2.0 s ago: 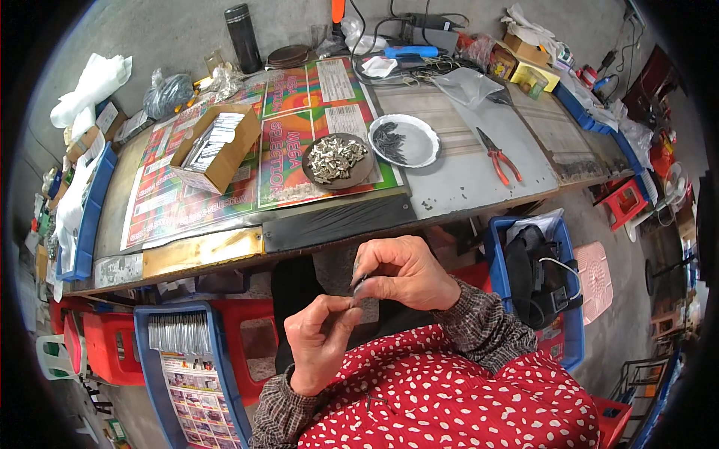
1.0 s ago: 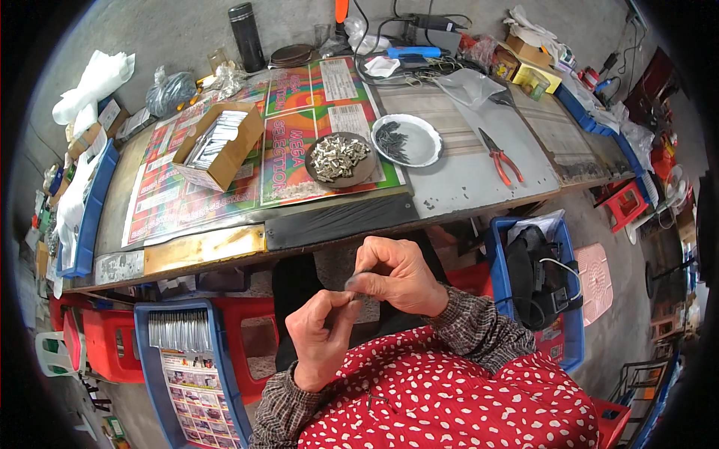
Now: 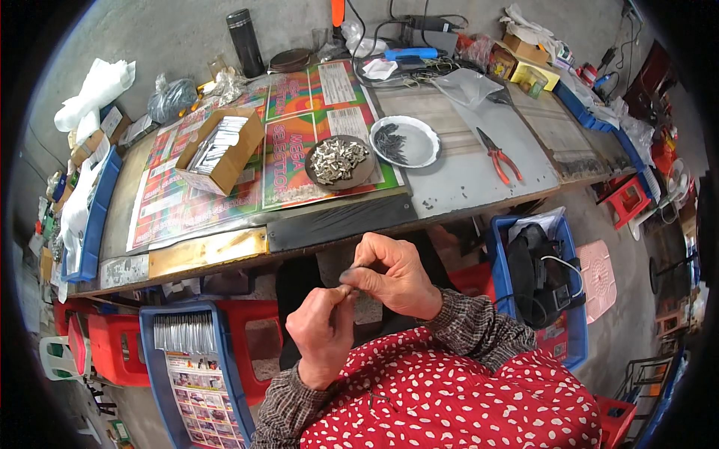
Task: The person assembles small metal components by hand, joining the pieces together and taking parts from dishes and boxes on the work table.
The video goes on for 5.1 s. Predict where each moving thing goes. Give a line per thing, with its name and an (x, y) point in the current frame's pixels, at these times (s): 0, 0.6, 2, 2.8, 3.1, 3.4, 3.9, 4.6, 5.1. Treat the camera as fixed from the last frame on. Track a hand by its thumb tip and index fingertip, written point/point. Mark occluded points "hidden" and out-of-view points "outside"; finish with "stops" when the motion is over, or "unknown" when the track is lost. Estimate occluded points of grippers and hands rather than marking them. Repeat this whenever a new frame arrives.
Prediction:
slim silver metal rod: (346, 291) (347, 285) (350, 290) (353, 289) (353, 290) (355, 295) (362, 303) (244, 307) (174, 332)
left hand: (347, 294)/(342, 294) (348, 287)/(345, 289) (354, 300)/(344, 302) (354, 301)/(345, 303) (354, 302)/(347, 304) (358, 301)/(357, 299) (370, 308)/(359, 308) (244, 319)/(240, 318) (178, 335)/(177, 336)
right hand: (345, 279)/(355, 277) (344, 272)/(360, 269) (351, 279)/(356, 274) (363, 270)/(362, 263) (363, 270)/(360, 266) (358, 284)/(353, 277) (359, 285)/(373, 286) (360, 269)/(364, 267) (359, 262)/(367, 264)

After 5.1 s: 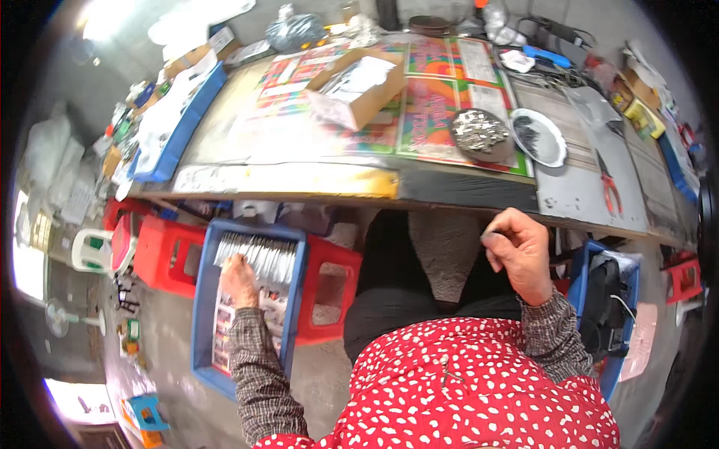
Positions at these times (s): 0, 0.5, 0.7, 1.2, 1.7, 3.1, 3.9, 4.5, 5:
slim silver metal rod: hidden hidden hidden hidden hidden (343, 84) (438, 207) (447, 233) (480, 374)
small thin black insert: hidden hidden hidden hidden (532, 149) (543, 156) (528, 181) (516, 197) (516, 193)
left hand: (243, 258)/(241, 258) (240, 258)/(238, 259) (237, 259)/(235, 258) (246, 230)/(245, 228) (300, 139)/(299, 136) (334, 84)/(331, 81) (441, 225)/(441, 217) (453, 246)/(465, 236) (473, 341)/(486, 333)
right hand: (484, 235)/(489, 239) (512, 194)/(516, 200) (536, 171)/(539, 171) (531, 152)/(533, 148) (533, 153)/(537, 154) (543, 161)/(547, 155) (532, 189)/(529, 178) (520, 197)/(518, 193) (520, 204)/(515, 186)

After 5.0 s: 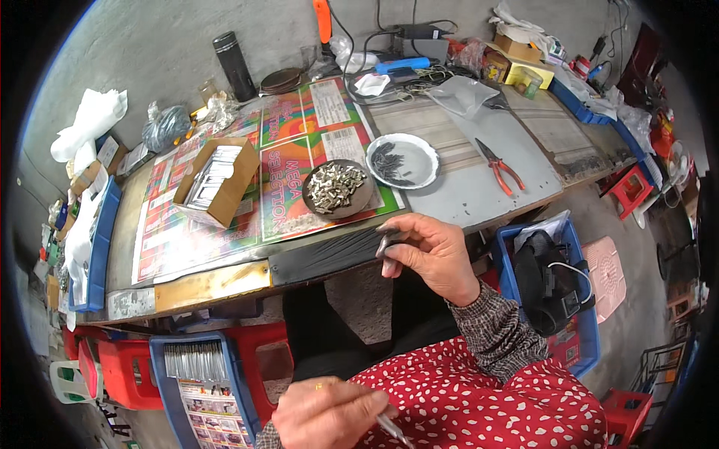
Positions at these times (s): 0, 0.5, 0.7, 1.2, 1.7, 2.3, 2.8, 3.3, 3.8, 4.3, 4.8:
small thin black insert: (383, 239) (379, 255) (380, 256) (378, 260) (376, 263) (381, 263) stops
left hand: (378, 398)/(377, 395) outside/(381, 444) outside/(383, 448) outside (398, 448)/outside outside outside outside outside outside outside
right hand: (391, 248)/(380, 232) (385, 259)/(380, 251) (385, 261)/(379, 254) unknown

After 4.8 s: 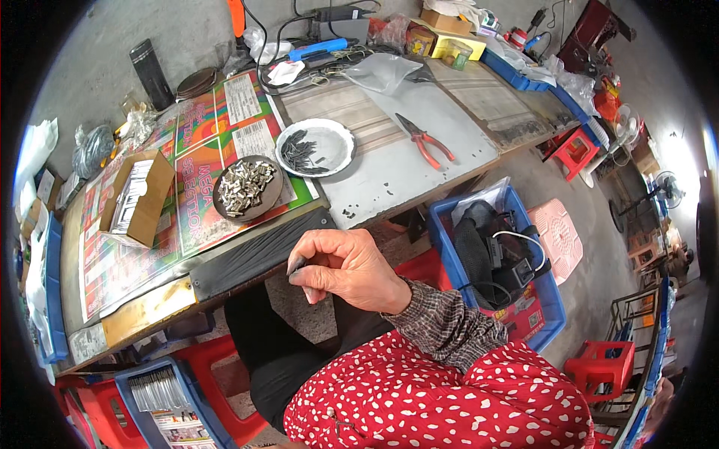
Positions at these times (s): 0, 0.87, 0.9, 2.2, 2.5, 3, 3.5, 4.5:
slim silver metal rod: hidden (314, 375) (308, 360) (303, 333) (301, 324) (292, 309) (279, 306) (277, 306)
small thin black insert: (293, 267) (310, 294) (309, 297) (300, 315) (300, 306) (297, 292) (284, 287) (282, 288)
left hand: outside (306, 383)/(303, 380) (301, 367)/(299, 365) (300, 338)/(297, 341) (303, 339)/(296, 337) (294, 323)/(286, 322) (278, 318)/(273, 318) (281, 322)/(273, 319)
right hand: (294, 276)/(294, 271) (309, 301)/(309, 295) (312, 304)/(312, 299) (302, 313)/(302, 308) (307, 296)/(304, 294) (298, 292)/(295, 282) (285, 214)/(273, 178) (284, 206)/(279, 183)

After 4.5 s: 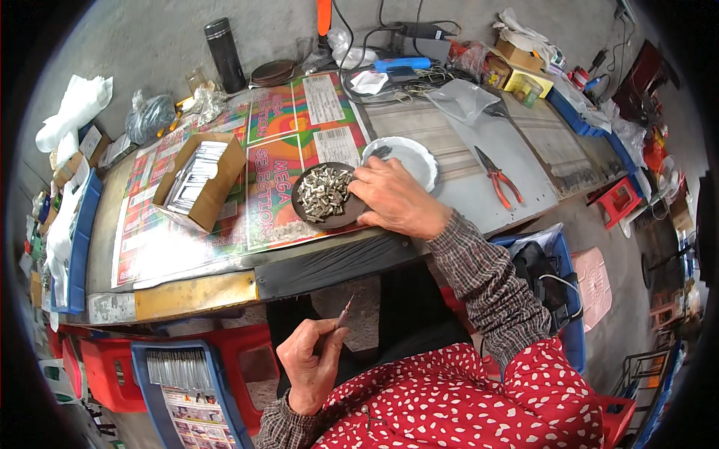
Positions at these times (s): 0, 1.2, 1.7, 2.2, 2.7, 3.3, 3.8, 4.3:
slim silver metal rod: (342, 315) (354, 327) (360, 337) (362, 344) (360, 342) (358, 341) (358, 340) (363, 347)
small thin black insert: (351, 299) (361, 310) hidden hidden hidden hidden hidden hidden
small silver metal sleeve: hidden (362, 302) (366, 322) (363, 334) hidden hidden hidden hidden
left hand: (342, 331)/(335, 327) (350, 340)/(348, 338) (359, 349)/(352, 347) (359, 348)/(355, 348) (361, 350)/(352, 348) (357, 345)/(348, 347) (356, 343)/(349, 347) (367, 352)/(358, 351)
right hand: (361, 218)/(361, 195) (372, 295)/(363, 291) (370, 319)/(366, 312) (366, 335)/(368, 331) (360, 331)/(371, 326) (356, 335)/(365, 329) (355, 332)/(370, 325) (358, 339)/(371, 333)

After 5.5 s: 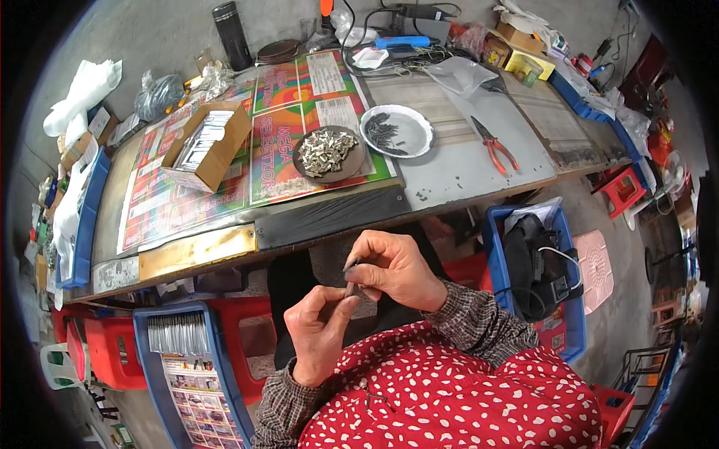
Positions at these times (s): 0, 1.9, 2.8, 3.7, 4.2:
slim silver metal rod: (349, 290) (350, 287) (359, 295) (170, 337) (162, 337)
right hand: (347, 271)/(360, 273) (359, 262)/(358, 259) (356, 281)/(362, 280) (355, 262)/(360, 260) (350, 257)/(353, 256)

